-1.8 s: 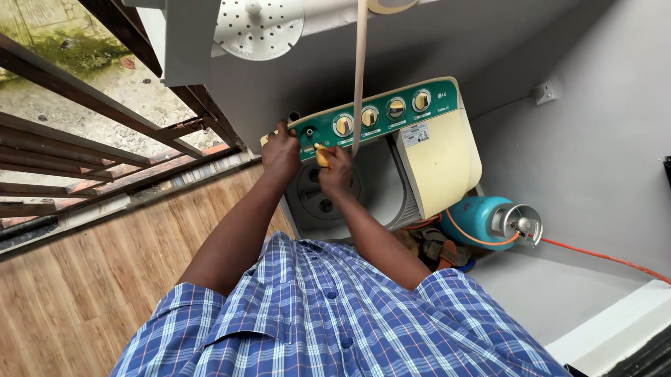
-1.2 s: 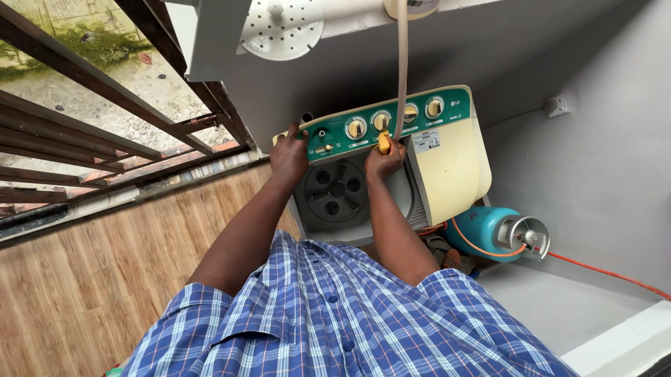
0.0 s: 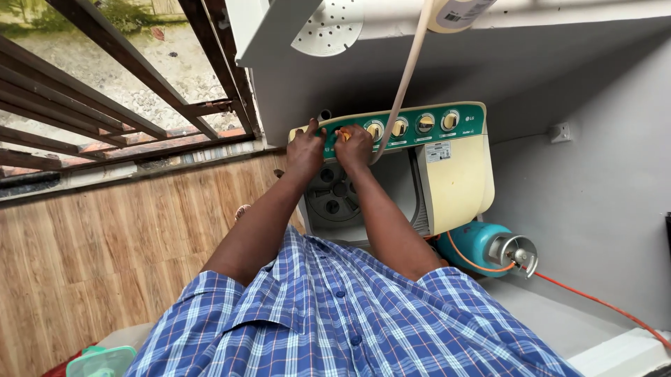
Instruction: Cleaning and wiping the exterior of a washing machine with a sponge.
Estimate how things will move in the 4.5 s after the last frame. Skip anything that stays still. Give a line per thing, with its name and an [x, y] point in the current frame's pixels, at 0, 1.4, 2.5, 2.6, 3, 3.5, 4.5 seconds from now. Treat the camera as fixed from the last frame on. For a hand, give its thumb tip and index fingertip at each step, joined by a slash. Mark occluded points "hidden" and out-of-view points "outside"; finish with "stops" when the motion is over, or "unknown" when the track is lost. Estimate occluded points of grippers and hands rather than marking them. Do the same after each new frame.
yellow sponge: [345, 135] [350, 138] [387, 149] [378, 155] [322, 165] [368, 157] [383, 164]
left hand: [315, 146]/[323, 130] [317, 153]/[324, 132] [313, 134]/[316, 133] [310, 146]/[318, 129] [310, 149]/[318, 130] [305, 154]/[311, 132] [310, 141]/[307, 132]
right hand: [338, 131]/[342, 129] [354, 150]/[351, 142] [383, 150]/[391, 147] [371, 154]/[381, 153] [315, 164]/[324, 163] [362, 158]/[371, 154] [388, 160]/[392, 162]

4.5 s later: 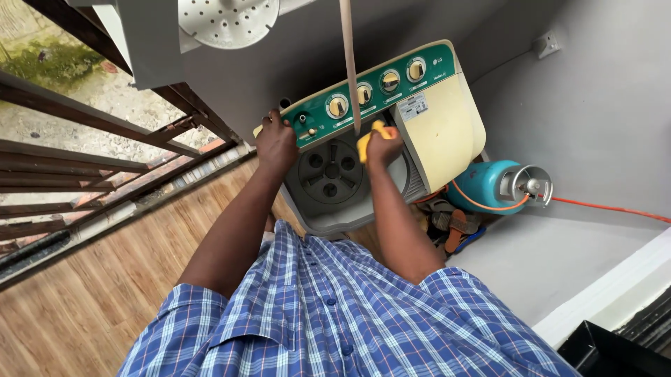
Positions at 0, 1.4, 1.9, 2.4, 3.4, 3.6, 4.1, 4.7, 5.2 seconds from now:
yellow sponge: [370, 138] [343, 167] [351, 176] [357, 147] [335, 95] [336, 95] [314, 91] [309, 92] [307, 103]
white water hose: [350, 65] [350, 65] [351, 82] [331, 79] [308, 24] [309, 20] [293, 18] [280, 24] [278, 25]
left hand: [287, 135]/[282, 126] [299, 144]/[293, 120] [305, 145]/[297, 130] [333, 178]/[333, 160] [316, 124]/[313, 112] [313, 122]/[313, 117] [312, 128]/[310, 123] [309, 133]/[307, 125] [304, 132]/[307, 126]
right hand: [374, 133]/[379, 133] [333, 149]/[340, 143] [341, 157]/[342, 156] [352, 119]/[346, 122] [330, 62]/[328, 65] [331, 66]/[329, 67] [320, 60]/[320, 57] [313, 59]/[312, 55] [311, 69]/[311, 69]

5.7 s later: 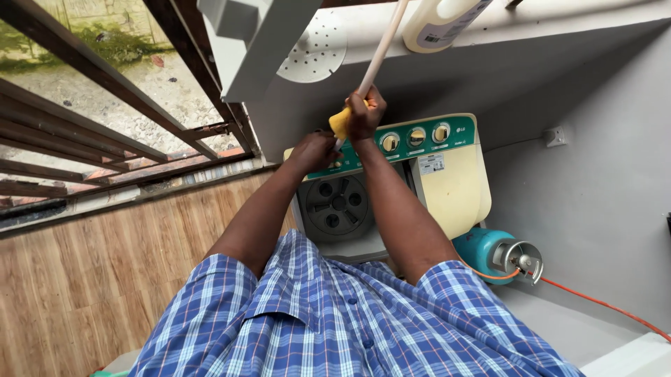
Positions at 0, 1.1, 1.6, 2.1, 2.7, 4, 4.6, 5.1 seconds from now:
yellow sponge: [341, 123] [345, 138] [357, 131] [349, 132] [358, 135] [361, 158] [371, 139] [366, 104]
white water hose: [373, 69] [377, 70] [387, 68] [391, 61] [394, 61] [372, 68] [377, 70] [380, 58]
left hand: [338, 155]/[335, 148] [360, 139]/[358, 133] [355, 144]/[356, 146] [355, 144]/[350, 150] [356, 150]/[355, 150] [342, 151]/[330, 119] [359, 132]/[354, 109] [352, 108]/[351, 120]
right hand: [353, 94]/[351, 94] [354, 111]/[356, 102] [367, 104]/[374, 91] [362, 105]/[368, 94] [368, 107]/[372, 97] [372, 151]/[372, 149] [373, 117]/[374, 105] [346, 86]/[350, 95]

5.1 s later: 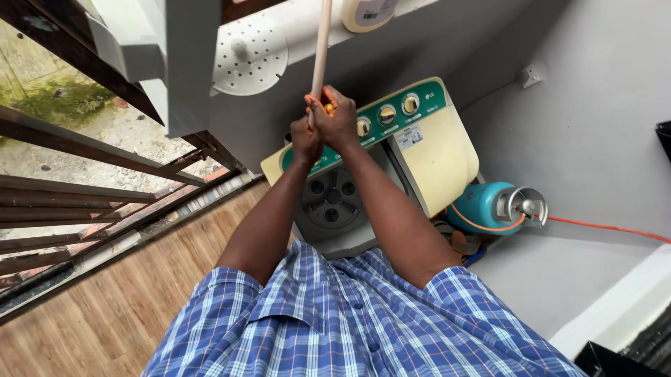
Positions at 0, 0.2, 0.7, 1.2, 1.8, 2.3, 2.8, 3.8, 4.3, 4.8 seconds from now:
yellow sponge: [329, 108] [335, 127] [392, 136] [348, 151] [339, 126] [353, 140] [341, 132] [325, 128] [320, 153] [330, 175]
white water hose: [319, 69] [317, 73] [325, 95] stops
left hand: [320, 114]/[323, 125] [321, 118]/[321, 121] [316, 167]/[299, 141] [292, 162]/[293, 143] [297, 161]/[296, 145] [296, 163]/[295, 141] [295, 163]/[294, 146] [299, 166]/[299, 160] stops
right hand: [305, 96]/[312, 103] [313, 111]/[322, 108] [388, 139]/[395, 133] [350, 153]/[357, 149] [345, 142]/[339, 127] [351, 159]/[350, 139] [350, 140]/[344, 128] [332, 139]/[333, 129] [331, 165]/[322, 155] [338, 171]/[331, 167]

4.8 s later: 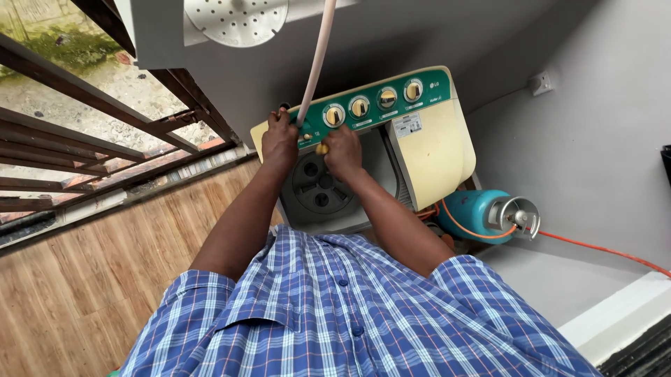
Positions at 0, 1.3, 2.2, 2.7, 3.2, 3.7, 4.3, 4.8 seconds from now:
yellow sponge: [322, 149] [340, 131] [319, 142] [311, 145] [308, 139] [337, 124] [325, 136] [320, 133]
right hand: [330, 146]/[324, 141] [343, 143]/[342, 127] [325, 152]/[320, 137] [318, 150]/[312, 136] [316, 146]/[312, 135] [328, 121]/[340, 125] [333, 111]/[324, 125] [339, 111]/[321, 116]

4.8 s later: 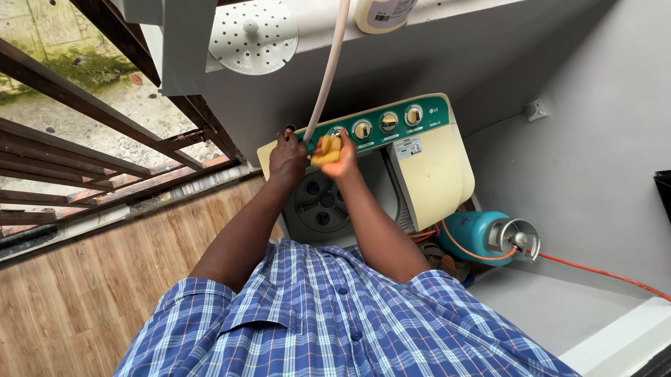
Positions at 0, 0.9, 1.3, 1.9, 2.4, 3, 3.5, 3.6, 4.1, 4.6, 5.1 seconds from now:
yellow sponge: [327, 152] [374, 148] [357, 153] [333, 161] [333, 164] [334, 165] [334, 165] [334, 164] [333, 157] [341, 141] [354, 166]
right hand: [345, 132]/[329, 136] [368, 148]/[377, 150] [353, 155]/[357, 147] [334, 136]/[334, 145] [333, 141]/[339, 148] [336, 139]/[336, 148] [336, 138]/[336, 147] [338, 136]/[337, 147] [341, 136]/[336, 141] [334, 142]/[342, 138] [348, 148]/[356, 148]

